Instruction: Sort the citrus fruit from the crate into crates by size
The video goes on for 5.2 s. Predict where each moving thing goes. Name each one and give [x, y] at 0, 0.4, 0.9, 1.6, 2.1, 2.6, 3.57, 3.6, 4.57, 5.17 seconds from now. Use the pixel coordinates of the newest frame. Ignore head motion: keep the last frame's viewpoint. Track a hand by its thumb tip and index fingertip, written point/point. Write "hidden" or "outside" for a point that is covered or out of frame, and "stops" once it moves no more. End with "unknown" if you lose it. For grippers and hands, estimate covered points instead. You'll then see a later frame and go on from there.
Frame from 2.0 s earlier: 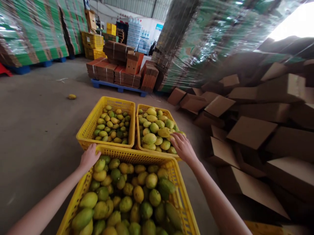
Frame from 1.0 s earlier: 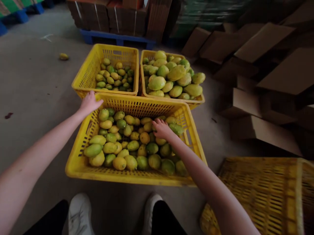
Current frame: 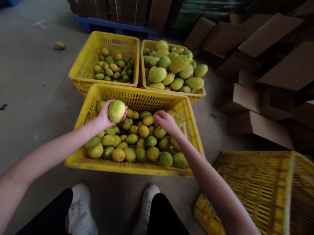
large bumpy green citrus: [116, 110] [115, 109] [135, 99] [131, 112] [127, 113] [127, 114] [131, 109] [132, 109] [140, 120] [135, 131]
small yellow lemon: [144, 131] [143, 129] [144, 113] [148, 112] [141, 116] [142, 117] [150, 119] [150, 119] hidden [133, 121]
left hand: [115, 100]/[124, 102] [110, 101]/[119, 101] [129, 95]/[132, 94] [129, 101]/[136, 107] [127, 102]/[132, 108] [128, 103]/[133, 109] [128, 102]/[138, 109] [129, 102]/[138, 109] [139, 113]/[143, 111] [131, 117]/[137, 118]
right hand: [151, 115]/[153, 118] [138, 133]/[141, 127] [140, 112]/[145, 108] [141, 117]/[149, 106] [137, 121]/[145, 112] [137, 123]/[144, 112] [154, 113]/[152, 111] [154, 112]/[152, 110] [139, 114]/[136, 114] [142, 112]/[135, 117]

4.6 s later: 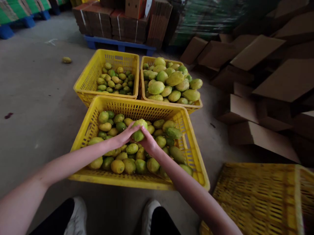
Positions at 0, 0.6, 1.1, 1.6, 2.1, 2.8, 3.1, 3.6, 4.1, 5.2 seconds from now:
large bumpy green citrus: [139, 131] [134, 141] [131, 135] [142, 132] [139, 135] [147, 132] [148, 132] [145, 130] [145, 127] [148, 124]
small yellow lemon: hidden [132, 132] [126, 125] [126, 121] [127, 128] [131, 124] [133, 124] [131, 124] [132, 122] [135, 120]
left hand: [139, 124]/[142, 122] [131, 127]/[137, 128] [124, 119]/[130, 121] [128, 109]/[130, 114] [134, 117]/[132, 123] [128, 118]/[135, 117] [131, 118]/[135, 120] [131, 115]/[134, 120] [139, 122]/[135, 121] [139, 131]/[138, 112]
right hand: [138, 124]/[135, 124] [141, 123]/[134, 128] [126, 140]/[132, 126] [139, 129]/[142, 124] [130, 138]/[137, 128] [148, 125]/[145, 123] [150, 124]/[147, 126] [147, 121]/[143, 125] [142, 130]/[143, 124] [140, 133]/[152, 115]

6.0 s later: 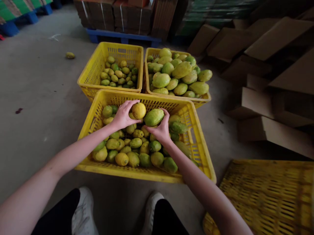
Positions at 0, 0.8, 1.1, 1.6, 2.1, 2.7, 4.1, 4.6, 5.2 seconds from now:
large bumpy green citrus: [154, 117] [153, 118] [151, 118] [154, 117] [156, 116] [153, 119] [151, 121] [151, 121] [149, 125]
small yellow lemon: [139, 110] [133, 107] [135, 108] [137, 108] [138, 113] [139, 116] [137, 119] [137, 119] [135, 118]
left hand: [141, 121]/[139, 102] [139, 115]/[130, 99] [140, 117]/[133, 100] [141, 117]/[136, 100] [139, 121]/[140, 106] [132, 121]/[146, 107] [134, 124]/[143, 115] [131, 124]/[143, 116] [137, 112]/[137, 113]
right hand: [144, 125]/[160, 108] [145, 126]/[156, 109] [143, 127]/[155, 111] [145, 123]/[157, 112] [145, 124]/[161, 107] [145, 126]/[156, 109] [143, 127]/[152, 112] [144, 126]/[152, 112] [146, 118]/[147, 119]

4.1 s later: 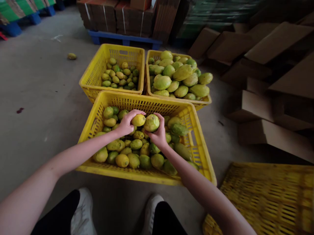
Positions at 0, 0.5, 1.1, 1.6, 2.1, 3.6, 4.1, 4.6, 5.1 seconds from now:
small yellow lemon: [138, 120] [138, 121] [135, 119] [135, 118] [135, 119] [133, 120] [131, 120] stops
left hand: [135, 125]/[144, 117] [132, 126]/[144, 118] [137, 114]/[137, 115] [131, 113]/[139, 117] [132, 114]/[140, 119] [133, 111]/[138, 114] [132, 110]/[138, 113] [129, 109]/[134, 110] [130, 109]/[131, 110]
right hand: [144, 129]/[153, 114] [144, 127]/[153, 114] [147, 120]/[148, 120] [155, 116]/[152, 119] [157, 116]/[148, 121] [158, 115]/[154, 118] [156, 117]/[152, 118] [155, 120]/[150, 118] [157, 118]/[155, 119]

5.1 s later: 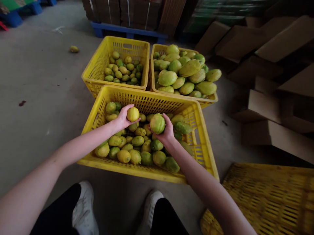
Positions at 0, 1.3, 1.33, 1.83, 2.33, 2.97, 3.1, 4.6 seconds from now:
large bumpy green citrus: [158, 123] [158, 118] [158, 118] [157, 118] [155, 120] [160, 124] [161, 125] [198, 34]
small yellow lemon: [133, 114] [143, 113] [143, 113] [142, 112] [142, 113] [137, 128] hidden hidden
left hand: [133, 105]/[134, 106] [145, 124]/[143, 108] [145, 124]/[143, 108] [143, 121]/[143, 108] [139, 110]/[143, 109] [143, 121]/[145, 132] unknown
right hand: [161, 115]/[158, 116] [151, 122]/[162, 113] [152, 122]/[162, 113] [152, 123]/[161, 113] [158, 119]/[156, 114] [164, 114]/[158, 116] [165, 114]/[160, 116] [193, 38]/[201, 30]

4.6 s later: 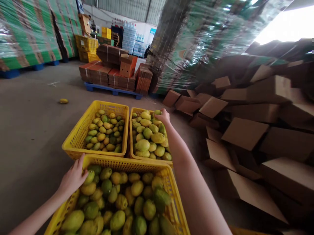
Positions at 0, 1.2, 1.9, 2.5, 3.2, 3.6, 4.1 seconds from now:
large bumpy green citrus: [158, 114] [151, 117] stops
large smooth yellow citrus: hidden [132, 188] [132, 188] [141, 187] [144, 188] [141, 189] [130, 199]
small oblong green citrus: hidden hidden hidden hidden [124, 180] [119, 178] [116, 188]
left hand: [84, 166]/[83, 154] [84, 167]/[83, 153] [86, 167]/[84, 149] [99, 183]/[107, 174] [124, 194]/[125, 177] [119, 187]/[119, 172] [123, 198]/[122, 181]
right hand: [155, 116]/[159, 111] [157, 169]/[154, 160] [127, 195]/[133, 179] [148, 176]/[136, 178] [151, 177]/[143, 178] [151, 181]/[140, 178] [121, 211]/[130, 185]

